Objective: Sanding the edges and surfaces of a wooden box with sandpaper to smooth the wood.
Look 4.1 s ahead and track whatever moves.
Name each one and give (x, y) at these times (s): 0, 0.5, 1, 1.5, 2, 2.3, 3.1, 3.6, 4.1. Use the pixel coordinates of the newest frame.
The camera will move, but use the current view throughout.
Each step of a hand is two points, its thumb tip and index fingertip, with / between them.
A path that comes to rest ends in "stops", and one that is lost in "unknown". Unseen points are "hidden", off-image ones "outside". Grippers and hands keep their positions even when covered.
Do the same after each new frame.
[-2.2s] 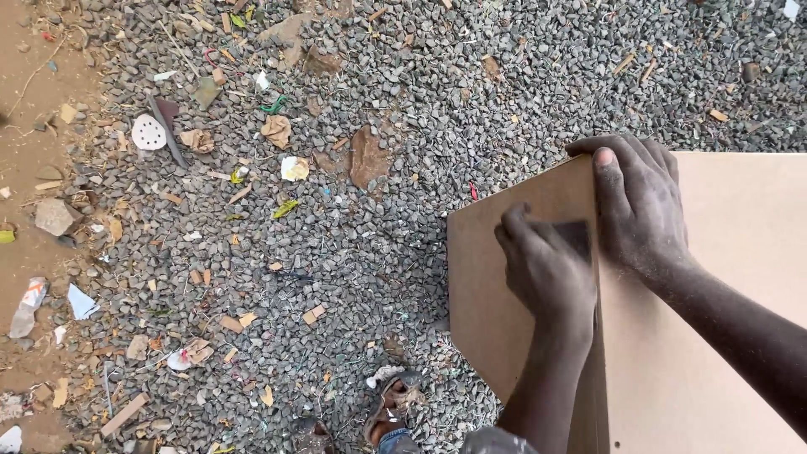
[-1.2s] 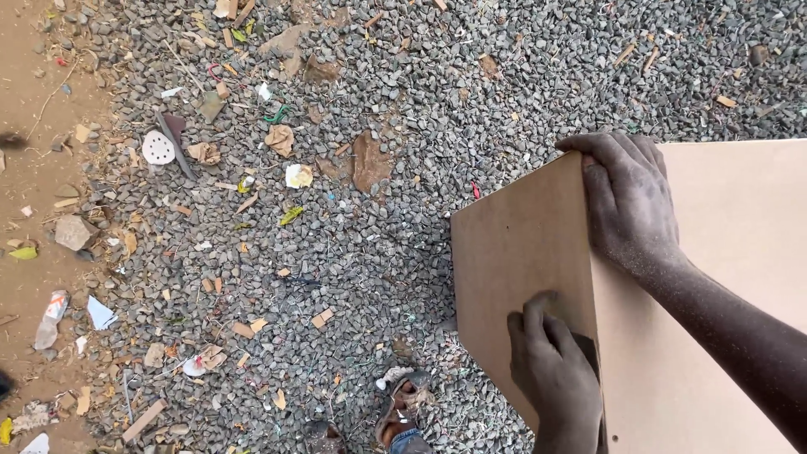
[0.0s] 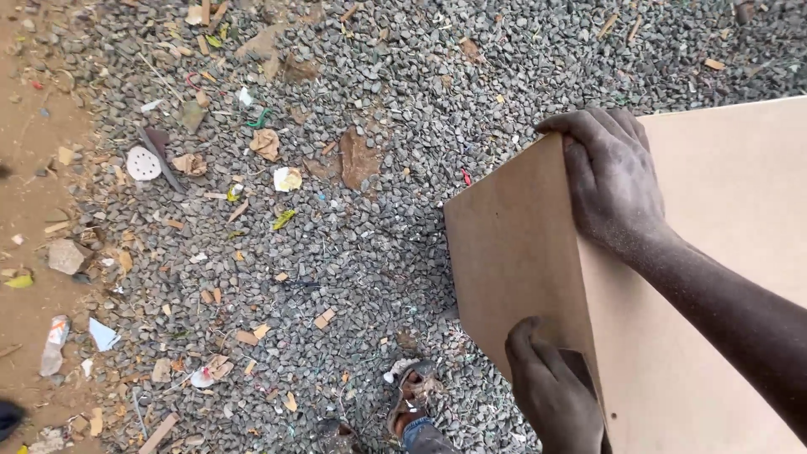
dark sandpaper block: (577, 373) (561, 283) (520, 450) (558, 349) (573, 311) (562, 260) (579, 248) (594, 346) (580, 301)
left hand: (536, 344)/(538, 325) (523, 252)/(515, 233) (468, 396)/(475, 373) (546, 328)/(531, 306) (541, 284)/(539, 285) (529, 240)/(525, 244) (549, 223)/(548, 226) (562, 311)/(567, 307) (544, 272)/(546, 269)
right hand: (569, 138)/(546, 132) (565, 154)/(542, 143) (613, 166)/(614, 130) (596, 336)/(613, 267) (618, 293)/(609, 247) (608, 289)/(605, 244) (628, 275)/(622, 231) (623, 279)/(618, 236) (611, 275)/(610, 234)

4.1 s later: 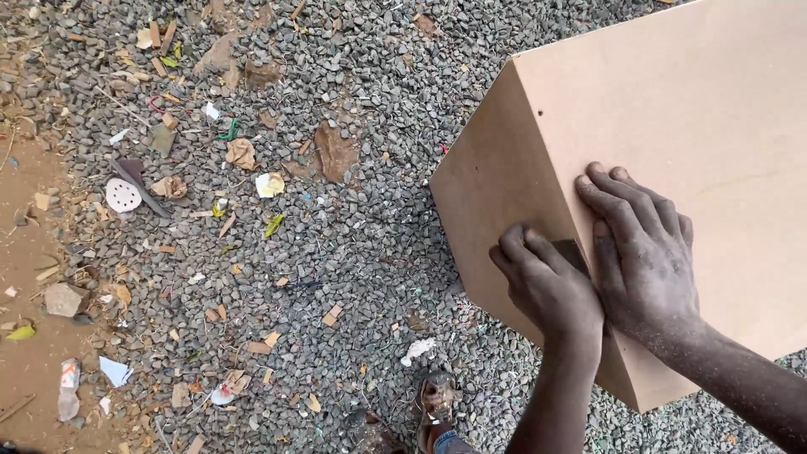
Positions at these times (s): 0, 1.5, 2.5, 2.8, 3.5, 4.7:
dark sandpaper block: (570, 257) (547, 234) (515, 328) (566, 321) (553, 248) (537, 188)
left hand: (531, 237)/(533, 233) (510, 224)/(507, 214) (475, 299)/(494, 278) (550, 301)/(505, 261) (571, 222)/(534, 204) (556, 172)/(488, 146)
right hand: (594, 227)/(586, 188) (596, 239)/(584, 200) (593, 214)/(607, 151) (584, 199)/(603, 138) (556, 119)/(569, 88) (574, 109)/(568, 76)

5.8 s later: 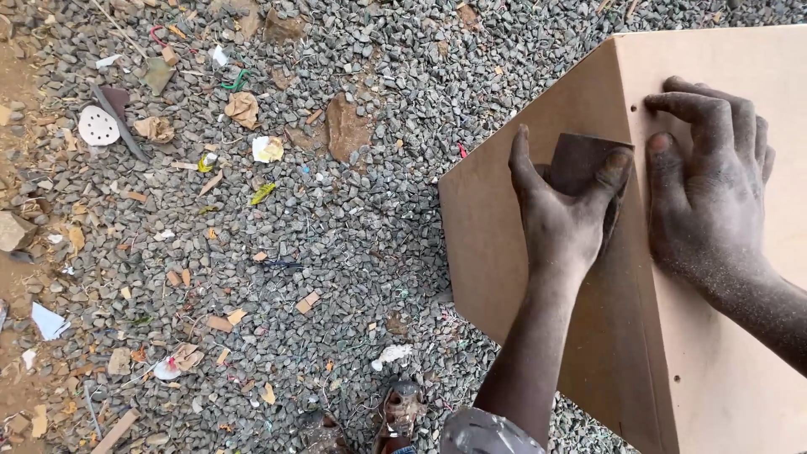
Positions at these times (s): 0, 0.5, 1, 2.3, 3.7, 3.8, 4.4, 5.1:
dark sandpaper block: (586, 179) (603, 285) (590, 228) (604, 322) (611, 363) (598, 436) (487, 421) (612, 312)
left hand: (623, 167)/(521, 137) (643, 273)/(547, 235) (617, 202)/(544, 202) (638, 305)/(579, 300) (651, 362)/(576, 326) (608, 436)/(566, 376) (469, 387)/(483, 360) (644, 319)/(623, 291)
right hand: (664, 142)/(661, 105) (662, 135)/(660, 102) (665, 145)/(653, 107) (665, 153)/(654, 119) (662, 158)/(650, 131) (661, 160)/(651, 133) (681, 325)/(738, 254) (629, 156)/(672, 109)

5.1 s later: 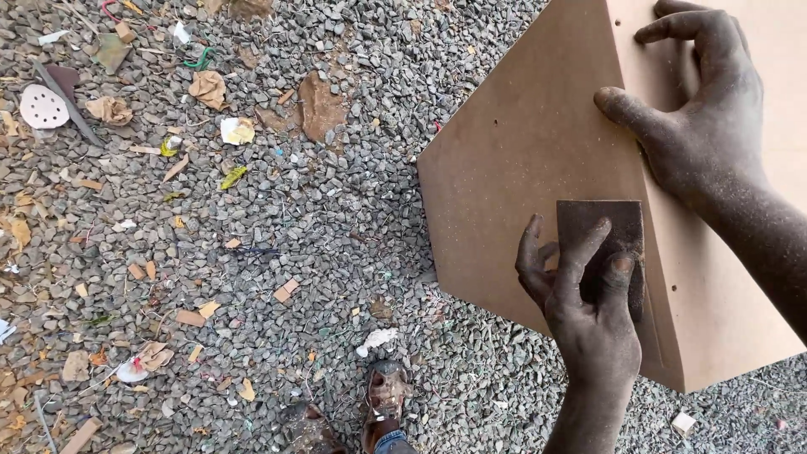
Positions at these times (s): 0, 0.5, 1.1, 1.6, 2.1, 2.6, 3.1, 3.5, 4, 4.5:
dark sandpaper block: (601, 257) (594, 162) (636, 198) (613, 128) (624, 230) (611, 146) (624, 175) (636, 209) (623, 114) (652, 198)
left hand: (633, 261)/(611, 234) (659, 180)/(630, 129) (685, 233)/(625, 180) (656, 152)/(605, 101) (679, 267)/(625, 216) (672, 163)/(604, 121) (684, 208)/(620, 154) (694, 249)/(632, 190) (700, 135)/(622, 92) (736, 249)/(654, 189)
right hand: (611, 100)/(653, 44) (672, 70)/(668, 50) (667, 51)/(665, 33) (662, 73)/(660, 49) (665, 64)/(664, 43) (664, 69)/(662, 47) (667, 67)/(664, 44) (669, 58)/(666, 37) (675, 64)/(670, 44) (684, 56)/(679, 35)

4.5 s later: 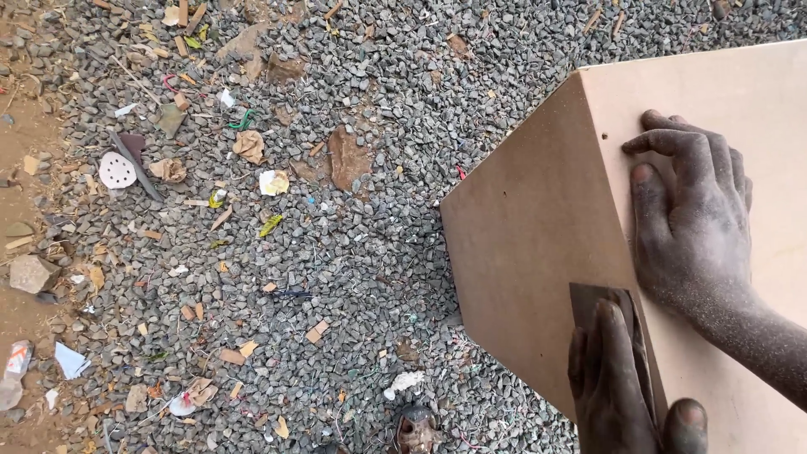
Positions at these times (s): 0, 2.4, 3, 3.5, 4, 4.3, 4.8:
dark sandpaper block: (610, 330) hidden (536, 48) (615, 400) (547, 408) (559, 428) (587, 420)
right hand: (647, 173)/(640, 153) (560, 158)/(607, 63) outside (696, 93)/(674, 62) outside/(563, 405) outside/(591, 435) (713, 338)/(716, 300)

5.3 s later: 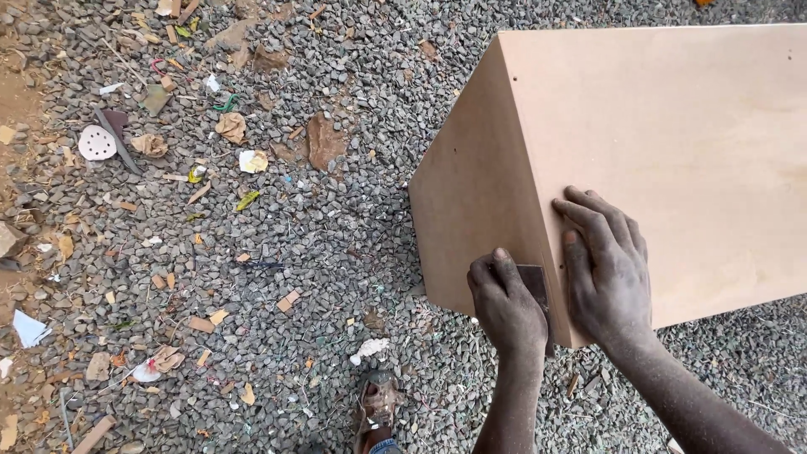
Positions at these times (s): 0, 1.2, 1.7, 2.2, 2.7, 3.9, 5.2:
dark sandpaper block: (531, 290) (514, 198) (542, 277) (559, 301) (547, 253) (552, 305) (554, 292)
left hand: (502, 261)/(506, 267) (485, 197)/(479, 195) (501, 242)/(501, 239) (520, 270)/(516, 265) (504, 229)/(500, 223) (513, 275)/(516, 264) (509, 265)/(512, 251)
right hand: (568, 235)/(561, 207) (579, 253)/(567, 222) (583, 252)/(571, 222) (580, 246)/(571, 216) (581, 244)/(566, 218) (583, 251)/(569, 222) (578, 253)/(568, 227)

